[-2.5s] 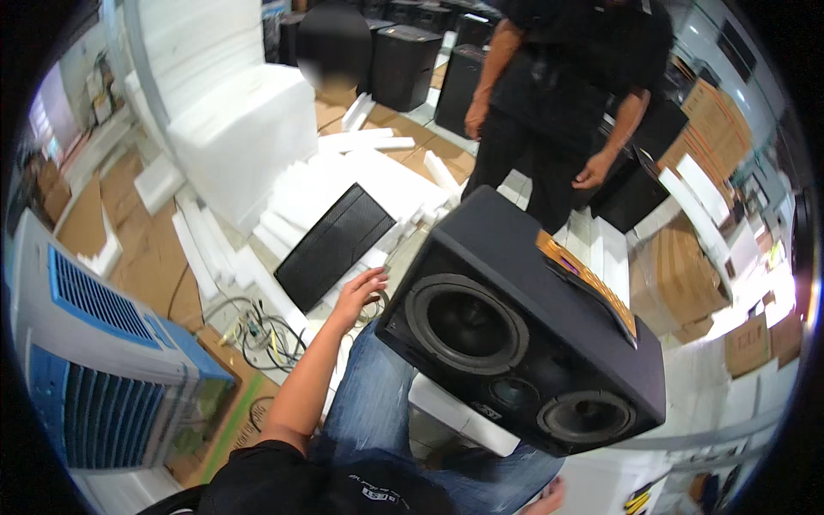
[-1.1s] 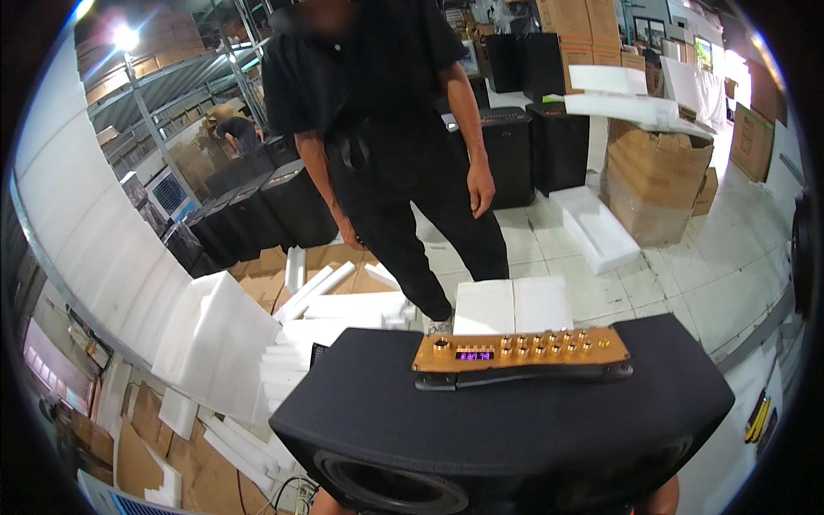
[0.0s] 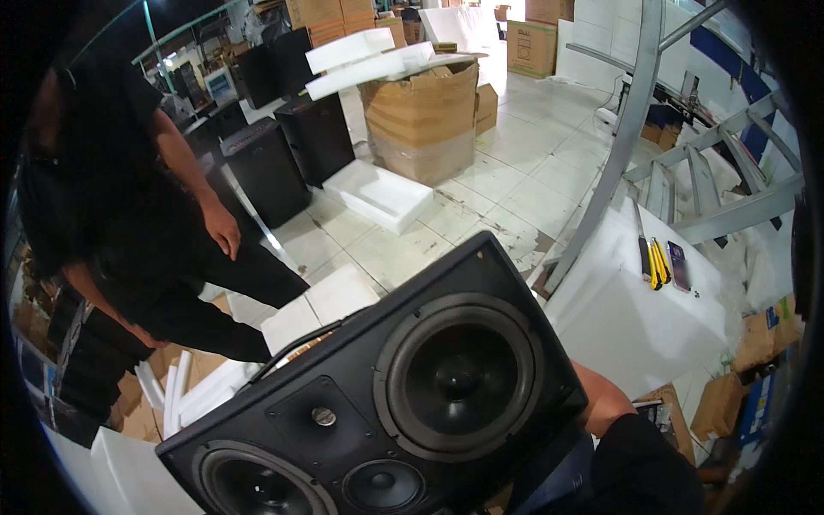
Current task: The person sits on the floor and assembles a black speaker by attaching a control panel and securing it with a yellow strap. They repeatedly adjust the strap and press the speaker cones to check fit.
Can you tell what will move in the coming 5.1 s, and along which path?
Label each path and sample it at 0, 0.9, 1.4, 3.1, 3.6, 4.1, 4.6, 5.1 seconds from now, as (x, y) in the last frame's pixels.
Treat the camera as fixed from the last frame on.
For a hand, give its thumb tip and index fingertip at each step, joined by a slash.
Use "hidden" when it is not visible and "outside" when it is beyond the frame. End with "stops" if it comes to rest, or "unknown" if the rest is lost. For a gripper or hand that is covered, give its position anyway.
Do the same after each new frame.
black speaker cabinet with gold control panel: (380, 406) (386, 420) (372, 408) (366, 403) (355, 399) stops
right hand: (512, 335)/(491, 341) (504, 321)/(486, 328) (430, 252)/(435, 251) (528, 381)/(525, 353) (491, 441)/(499, 407) (508, 423)/(514, 413) (540, 402)/(543, 391) (547, 392)/(553, 378)

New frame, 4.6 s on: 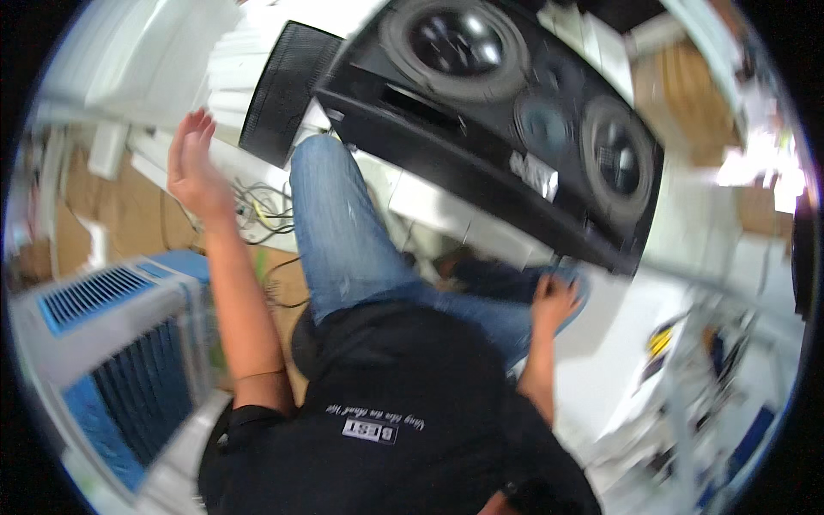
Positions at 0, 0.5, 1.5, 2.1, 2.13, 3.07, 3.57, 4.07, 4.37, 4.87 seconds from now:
black foam strip with yellow backing: (263, 209) (263, 209) (465, 117) (548, 229) (513, 237) (466, 262) (476, 250) (423, 246) (432, 243) (485, 253)
left hand: (213, 134)/(212, 113) (295, 233)/(288, 240) (391, 270)/(389, 266) (473, 286)/(492, 254) (486, 293)/(509, 264) (477, 308)/(489, 306) (468, 282)/(474, 274) (371, 248)/(374, 229) (459, 282)/(479, 253) (490, 329)/(500, 332)
right hand: (547, 284)/(554, 282) (555, 286)/(564, 286) (546, 196)/(525, 196) (580, 326)/(578, 308) (551, 322)/(548, 307) (487, 283)/(472, 279) (515, 283)/(507, 263) (524, 321)/(518, 300) (480, 289)/(483, 271) (537, 283)/(547, 255)

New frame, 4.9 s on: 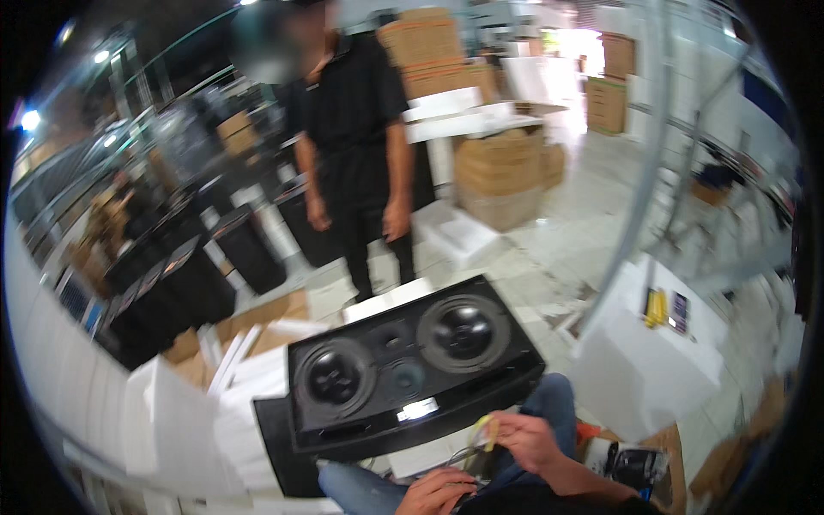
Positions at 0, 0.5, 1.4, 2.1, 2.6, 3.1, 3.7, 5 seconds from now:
black foam strip with yellow backing: (476, 448) (437, 454) hidden (449, 468) (446, 484) (433, 485) (523, 406) (487, 444)
left hand: (470, 490)/(473, 487) (400, 475)/(393, 468) (407, 510)/(403, 505) (431, 489)/(428, 485) (431, 490)/(423, 485) (396, 498)/(386, 497) (303, 395)/(312, 383) (379, 361)/(398, 345)
right hand: (499, 437)/(489, 419) (500, 377)/(484, 338) (177, 319)/(177, 313) (472, 398)/(448, 371) (455, 485)/(445, 481) (455, 485)/(449, 478) (530, 409)/(530, 404) (500, 453)/(497, 447)

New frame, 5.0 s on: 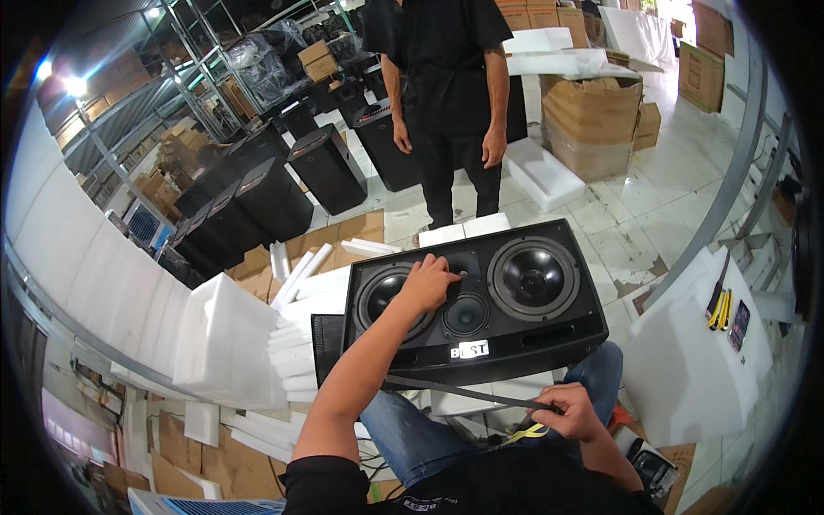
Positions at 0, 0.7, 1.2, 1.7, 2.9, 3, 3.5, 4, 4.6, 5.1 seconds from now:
black speaker cabinet with gold control panel: (472, 306) (472, 306) (472, 306) (472, 306) (459, 363) (460, 370) (466, 354) stops
black foam strip with yellow backing: (521, 404) (546, 368) (585, 324) (591, 329) (671, 351) (676, 321) (640, 324) (643, 336) (645, 331) (638, 331)
left hand: (436, 295)/(457, 281) (392, 320)/(396, 300) (381, 353)/(380, 345) (414, 216)/(418, 209) (292, 391)/(317, 372) (301, 404)/(320, 388) (417, 304)/(439, 299) (435, 323)/(458, 325) (425, 316)/(443, 325) (432, 333)/(439, 341)
right hand: (531, 417)/(531, 410) (553, 379)/(551, 377) (590, 308)/(583, 309) (600, 320)/(594, 319) (704, 327)/(687, 336) (688, 303)/(671, 321) (639, 332)/(641, 340) (639, 339)/(644, 349) (642, 334)/(651, 345) (641, 332)/(653, 350)

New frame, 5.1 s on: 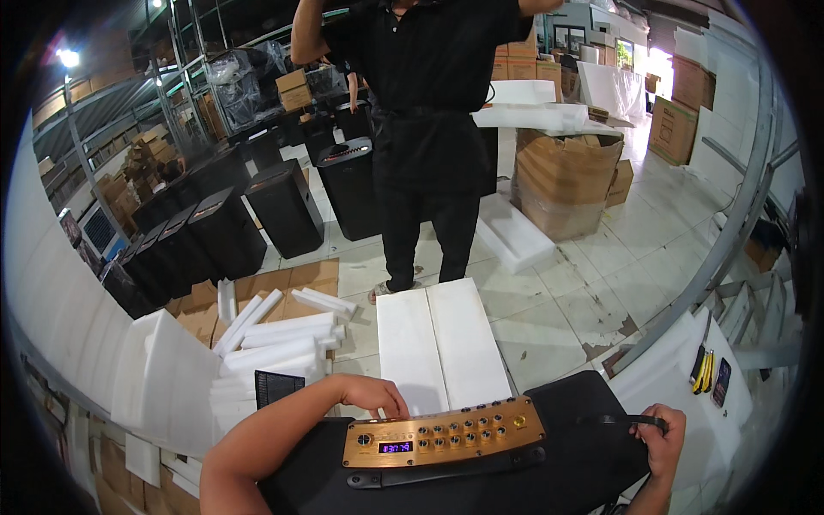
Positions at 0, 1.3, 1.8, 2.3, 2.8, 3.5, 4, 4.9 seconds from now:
black speaker cabinet with gold control panel: (451, 457) (451, 457) (451, 457) (451, 457) (451, 457) (451, 457) (454, 486) (440, 405)
black foam strip with yellow backing: (637, 420) (653, 406) (640, 406) (642, 411) (640, 408) (641, 408) (652, 397) (637, 486)
left hand: (399, 419)/(405, 425) (722, 239)/(755, 190) (426, 381)/(409, 391) (423, 383)/(425, 407) (424, 389)/(428, 406) (331, 455)/(342, 409) outside (416, 340)/(396, 341)
right hand: (641, 421)/(652, 436) (646, 416)/(647, 423) (635, 413)/(636, 424) (639, 416)/(641, 429) (639, 415)/(638, 427) (636, 413)/(636, 426) (648, 400)/(643, 413) (654, 454)/(651, 472)

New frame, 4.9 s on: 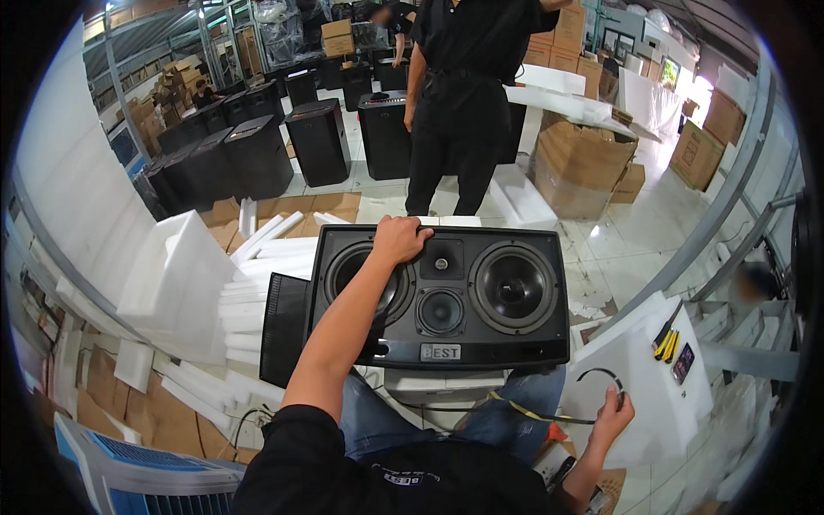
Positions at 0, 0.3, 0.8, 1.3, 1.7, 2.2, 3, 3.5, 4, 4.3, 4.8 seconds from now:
black foam strip with yellow backing: (595, 415) (531, 411) (466, 372) (435, 371) (425, 359) (435, 350) (448, 344) (437, 321) (499, 336) (513, 343) (524, 379)
left hand: (431, 233)/(414, 233) (429, 226)/(416, 227) (417, 369)/(423, 364) (430, 360)/(435, 355) (388, 337)/(392, 333) (344, 321)/(351, 312) (413, 326)/(415, 318) (422, 294)/(433, 290) (213, 180)/(189, 152) (207, 175)/(180, 150) (200, 188)/(198, 183)
right hand: (612, 385)/(609, 403) (532, 398)/(544, 413) (460, 375)/(475, 384) (424, 382)/(434, 381) (452, 381)/(451, 365) (498, 369)/(496, 363) (602, 379)/(607, 376) (448, 372)/(458, 340) (504, 363)/(508, 374) (524, 379)/(528, 386) (544, 379)/(547, 390)

